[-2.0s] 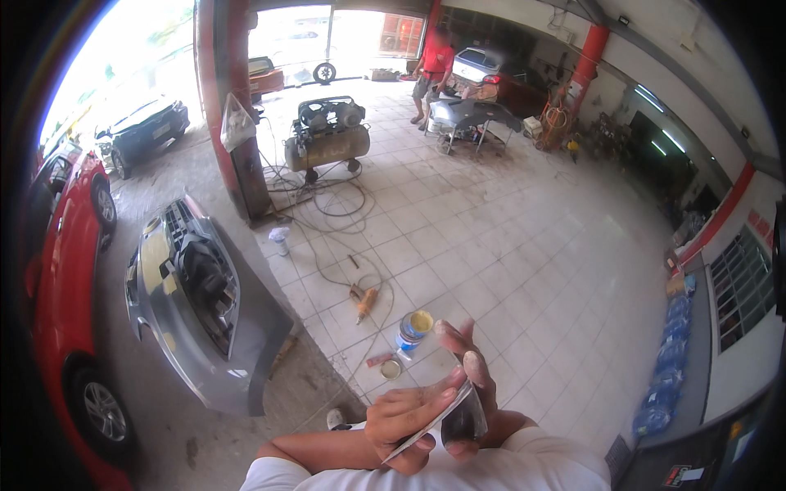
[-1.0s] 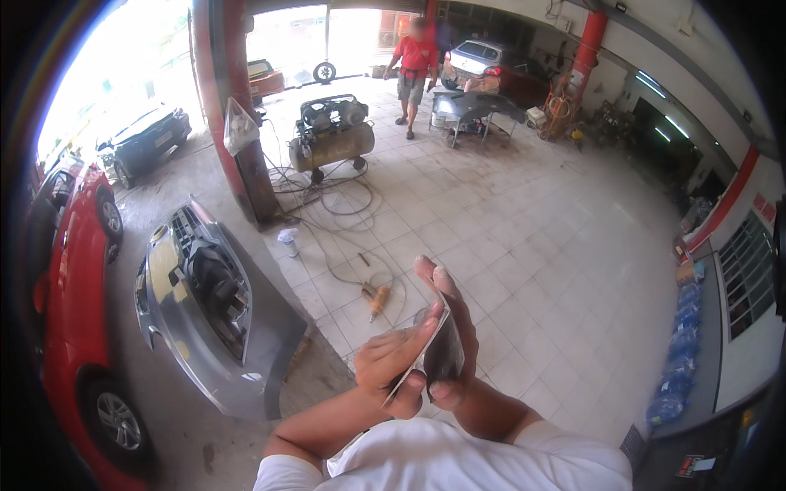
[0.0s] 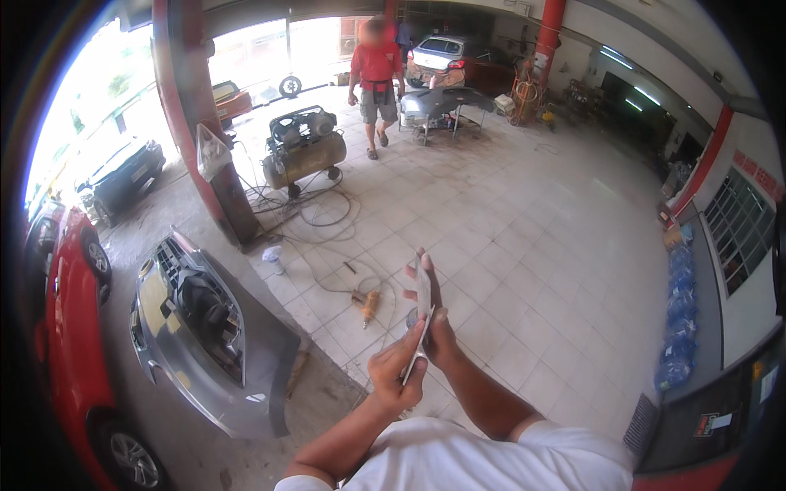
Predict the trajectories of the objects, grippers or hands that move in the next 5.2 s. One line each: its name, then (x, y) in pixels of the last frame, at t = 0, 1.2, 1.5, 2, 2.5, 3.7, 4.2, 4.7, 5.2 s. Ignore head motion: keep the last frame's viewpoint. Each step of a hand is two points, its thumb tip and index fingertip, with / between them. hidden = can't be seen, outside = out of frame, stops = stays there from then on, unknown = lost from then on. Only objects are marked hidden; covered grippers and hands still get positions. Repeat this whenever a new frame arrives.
orange-stained metal putty scraper: (418, 347) (463, 377) (471, 399) (459, 403) (474, 385) (445, 344) (453, 454) outside outside
dark gray metal putty scraper: (424, 292) (457, 328) (459, 331) (454, 355) (469, 330) (484, 350) outside outside hidden
left hand: (417, 359)/(417, 324) (457, 388)/(468, 350) (461, 409)/(476, 372) (459, 416)/(469, 376) (473, 394)/(483, 357) (447, 362)/(451, 359) (436, 454)/(461, 446) outside outside
right hand: (441, 313)/(424, 257) (468, 315)/(447, 303) (479, 302)/(444, 293) (486, 369)/(468, 317) (488, 305)/(461, 291) (475, 363)/(502, 301) outside/(642, 490) outside unknown

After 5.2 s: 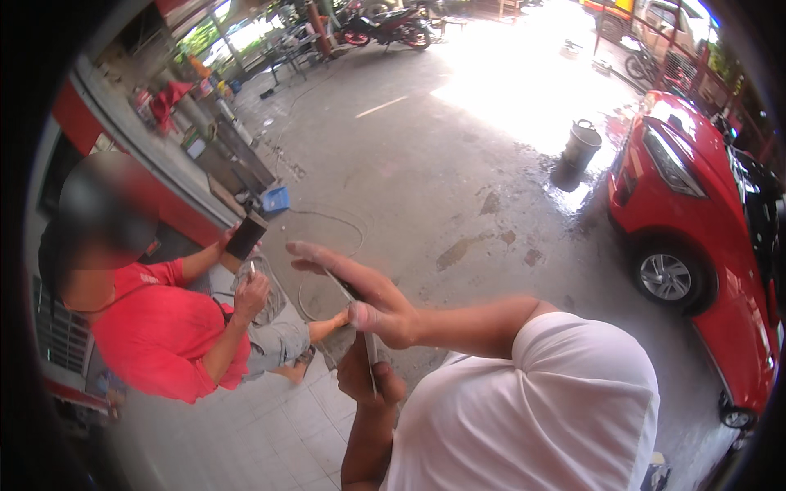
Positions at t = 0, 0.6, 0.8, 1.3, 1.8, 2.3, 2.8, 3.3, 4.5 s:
orange-stained metal putty scraper: (372, 360) (443, 295) (432, 304) (305, 285) (413, 301) (400, 246) (420, 238) (495, 312) (636, 320)
dark gray metal putty scraper: (345, 292) (514, 266) (548, 246) (406, 278) (458, 256) (457, 281) (509, 244) (510, 238) (673, 275)
left hand: (379, 363)/(355, 321) (463, 317)/(443, 275) (428, 322)/(412, 284) (308, 304)/(306, 278) (406, 305)/(414, 270) (408, 285)/(421, 243) (410, 246)/(418, 220) (494, 323)/(512, 282) (632, 327)/(641, 314)
right hand: (355, 321)/(300, 253) (511, 309)/(498, 204) (576, 251)/(527, 181) (382, 341)/(352, 233) (436, 280)/(457, 196) (429, 311)/(472, 211) (502, 241)/(515, 203) (538, 208)/(499, 197) (680, 277)/(674, 254)

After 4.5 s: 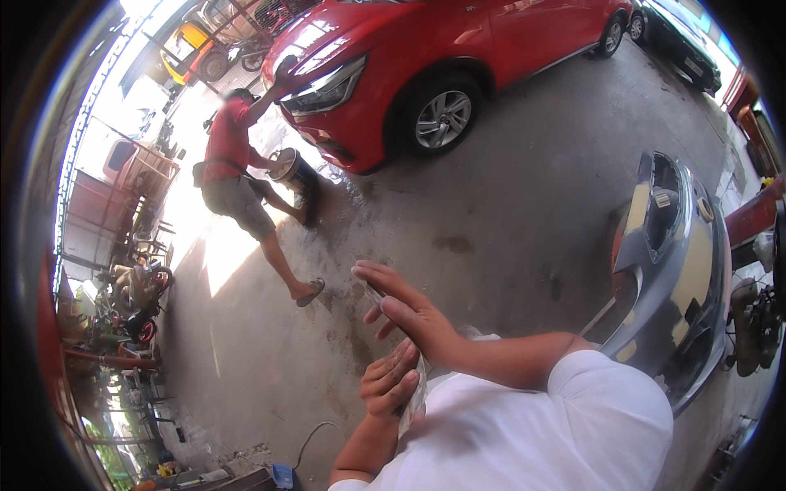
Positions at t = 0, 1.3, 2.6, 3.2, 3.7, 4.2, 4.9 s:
orange-stained metal putty scraper: (414, 395) (405, 210) (452, 216) (415, 188) (441, 218) (519, 215) (457, 194)
dark gray metal putty scraper: (378, 301) hidden hidden (468, 222) (473, 267) (551, 259) (496, 218)
left hand: (418, 410)/(414, 373) (407, 211)/(411, 189) (453, 224)/(452, 192) (422, 194)/(417, 174) (440, 240)/(451, 198) (412, 281)/(404, 265) (396, 185)/(393, 201)
right hand: (380, 302)/(355, 274) (431, 185)/(428, 173) (474, 186)/(469, 149) (478, 200)/(467, 196) (458, 207)/(450, 218) (539, 208)/(535, 211) (471, 182)/(475, 190)

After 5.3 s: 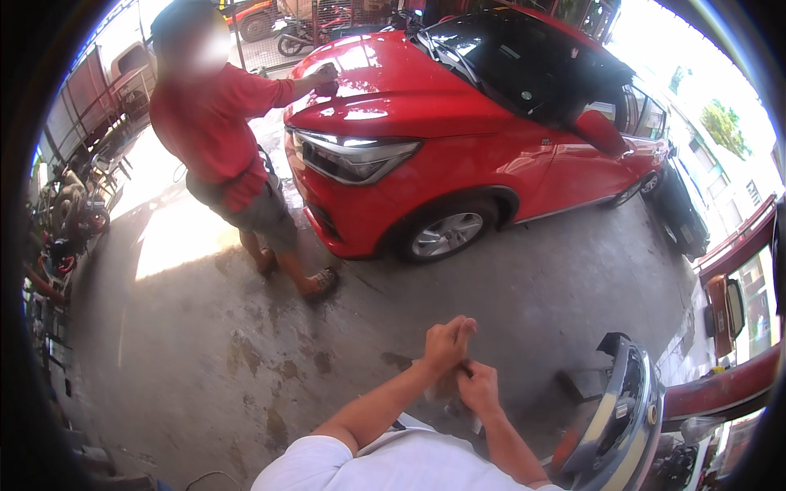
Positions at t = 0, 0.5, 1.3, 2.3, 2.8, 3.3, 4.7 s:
orange-stained metal putty scraper: (445, 383) (564, 336) (511, 372) (549, 338) (568, 399) (543, 410) (544, 383)
dark gray metal putty scraper: (474, 415) (497, 408) (531, 396) (519, 377) (503, 351) (531, 382) (514, 386)
left hand: (474, 323)/(472, 328) (355, 383)/(343, 373) (527, 318)/(519, 316) (516, 390)/(515, 378) (503, 350)/(499, 359) (526, 397)/(516, 396) (519, 397)/(532, 370)
right hand: (457, 367)/(459, 368) (579, 332)/(570, 341) (519, 363)/(517, 365) (564, 351)/(553, 347) (582, 412)/(573, 412) (562, 394)/(558, 392) (544, 384)/(571, 369)

